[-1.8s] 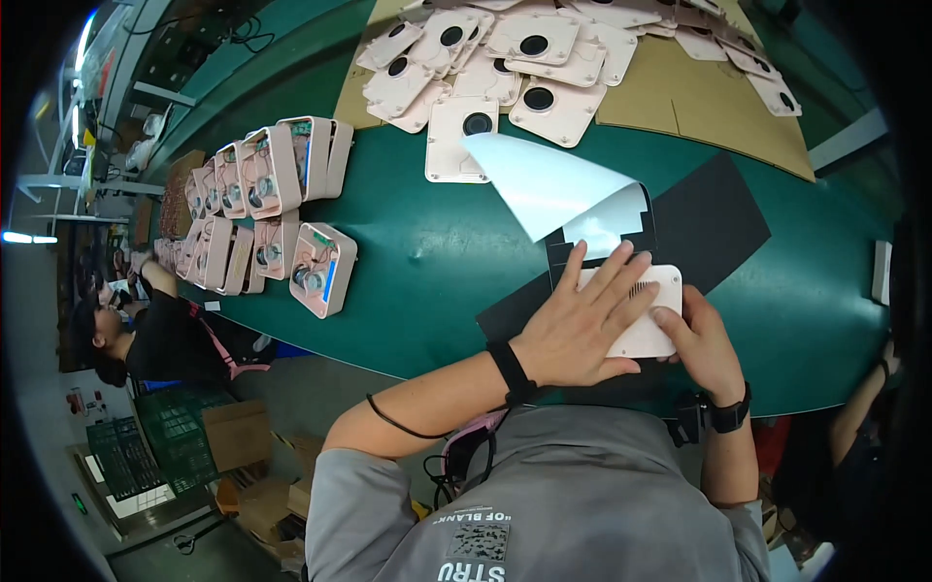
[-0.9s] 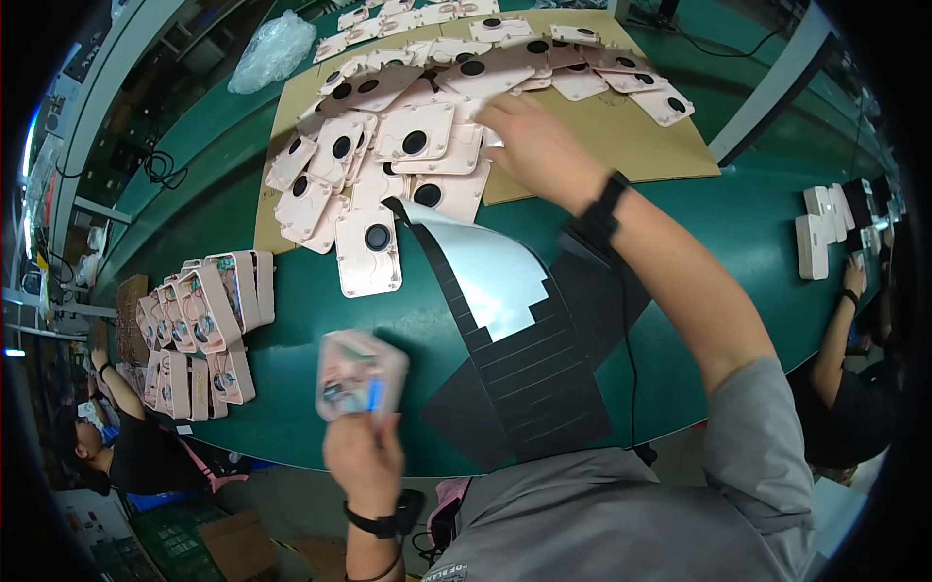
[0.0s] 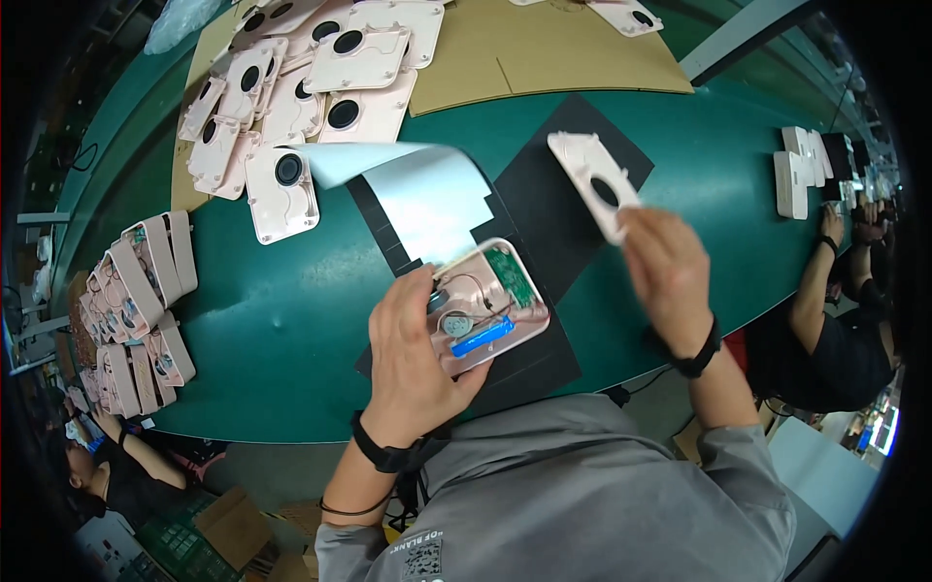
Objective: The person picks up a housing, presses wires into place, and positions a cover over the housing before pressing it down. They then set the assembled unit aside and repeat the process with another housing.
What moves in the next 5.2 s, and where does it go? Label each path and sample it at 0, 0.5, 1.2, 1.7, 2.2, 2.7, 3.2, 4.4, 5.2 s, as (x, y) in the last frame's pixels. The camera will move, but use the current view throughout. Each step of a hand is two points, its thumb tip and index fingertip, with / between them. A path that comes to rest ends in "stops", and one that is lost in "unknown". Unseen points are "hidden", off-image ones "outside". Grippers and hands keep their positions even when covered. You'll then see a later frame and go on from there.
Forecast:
pink speaker housing: (481, 306) (504, 301) (499, 307) (502, 309) (516, 296) stops
pink cover with vent: (596, 186) (573, 212) stops
left hand: (479, 356)/(432, 273) (504, 353)/(463, 264) (496, 323)/(467, 267) (495, 321)/(474, 273) (494, 320)/(492, 277) (496, 329)/(515, 320) (490, 326)/(511, 314) (492, 320)/(493, 318) (487, 320)/(478, 264)
right hand: (635, 232)/(629, 215) (528, 317)/(529, 293) (530, 331)/(523, 319) (529, 311)/(521, 291) (552, 311)/(542, 286) (590, 323)/(575, 307) (547, 326)/(540, 304) (515, 299)/(514, 280) (571, 262)/(559, 220)

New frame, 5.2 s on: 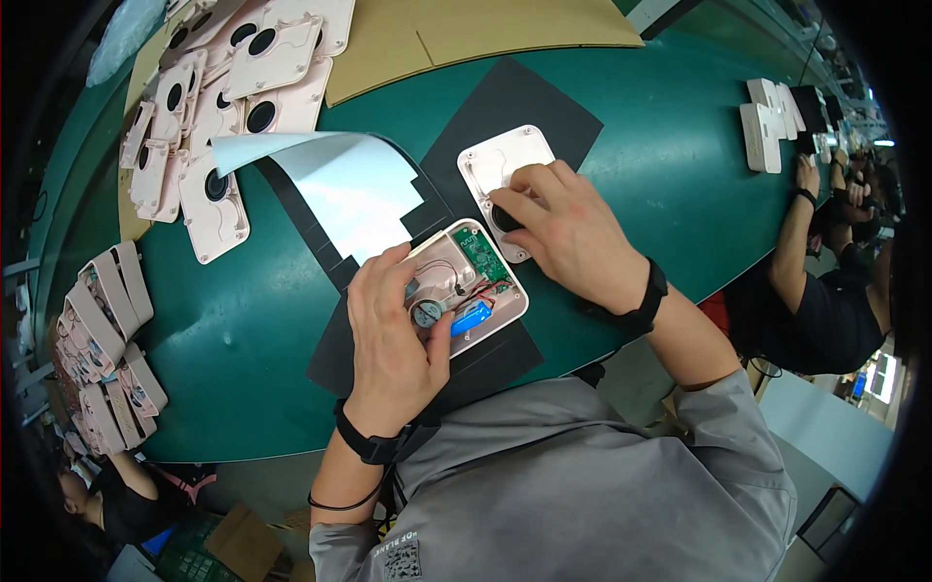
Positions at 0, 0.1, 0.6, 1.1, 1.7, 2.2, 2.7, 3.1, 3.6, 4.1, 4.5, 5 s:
pink speaker housing: (456, 288) (461, 293) (453, 308) (453, 308) (453, 308) (449, 296) (449, 305) (448, 304) (474, 306) (675, 141) (697, 114) (697, 114)
pink cover with vent: (511, 189) (518, 187) (586, 310) (457, 335) (432, 300) (430, 293) (451, 296) (450, 299) (464, 308) (683, 136) (706, 110) (706, 110)
stack of pink housings: (106, 416) (106, 416) (106, 416) (106, 416) (106, 416) (106, 416) (106, 416) (106, 416) (106, 416) (106, 416) (128, 403) (128, 404)
left hand: (434, 313)/(409, 257) (440, 320)/(417, 262) (451, 374)/(377, 310) (426, 394)/(413, 388) (395, 350)/(396, 364) (394, 338)/(392, 356) (439, 337)/(420, 286) (486, 375)/(474, 298) (508, 359)/(491, 274) (171, 452)/(177, 442) (118, 456)/(125, 434) (106, 453)/(103, 424)
right hand: (520, 241)/(501, 196) (526, 236)/(507, 193) (663, 277)/(590, 263) (545, 302)/(528, 290) (516, 272)/(508, 252) (511, 263)/(506, 245) (499, 257)/(502, 244) (489, 280)/(515, 287) (506, 277)/(513, 267) (676, 163)/(652, 177) (259, 369)/(247, 347) (189, 411)/(148, 385)

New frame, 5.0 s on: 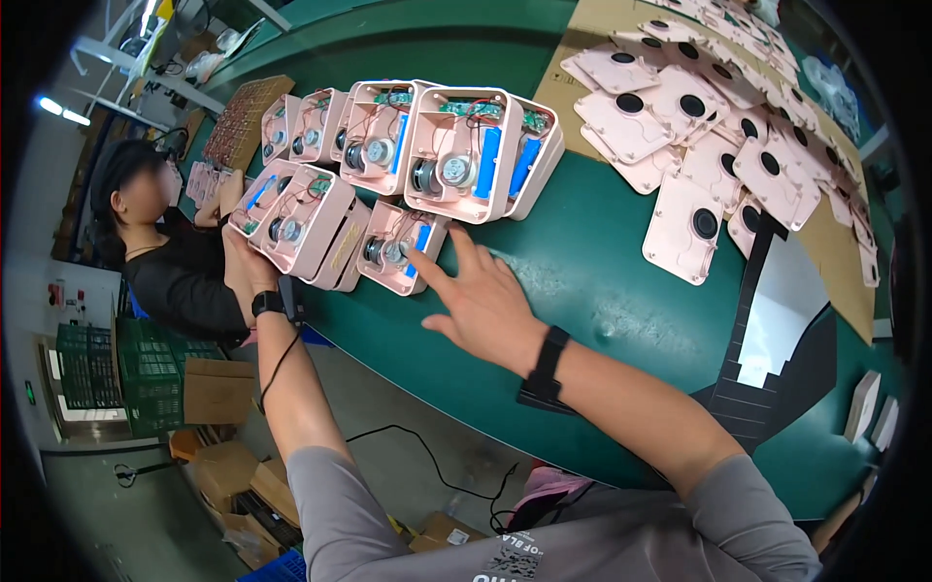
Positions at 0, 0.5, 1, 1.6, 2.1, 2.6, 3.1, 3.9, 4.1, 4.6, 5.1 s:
pink speaker housing: (400, 246) (413, 254) (456, 288) (619, 334) (691, 351) (703, 351) (704, 350) (719, 400) (711, 410) (718, 416) (729, 419)
stack of pink housings: (299, 221) (308, 230) (332, 249) (457, 266) (536, 268) (541, 247) (601, 280) stops
left hand: (224, 230)/(246, 205) (234, 247)/(257, 221) (253, 274)/(274, 244) (342, 303)/(365, 259) (425, 298)/(437, 254) (442, 269)/(458, 229) (711, 431)/(709, 414) (691, 450)/(698, 447) (677, 452)/(686, 451) (680, 434)/(703, 419) (719, 466)/(732, 423)
right hand: (432, 321)/(417, 256) (393, 329)/(430, 272) (435, 359)/(475, 307) (598, 400)/(626, 356) (670, 413)/(695, 371) (750, 385)/(760, 359) (754, 380)/(757, 376) (753, 381)/(757, 378) (751, 377)/(757, 373) (755, 378)/(759, 371) (784, 383)/(778, 384)

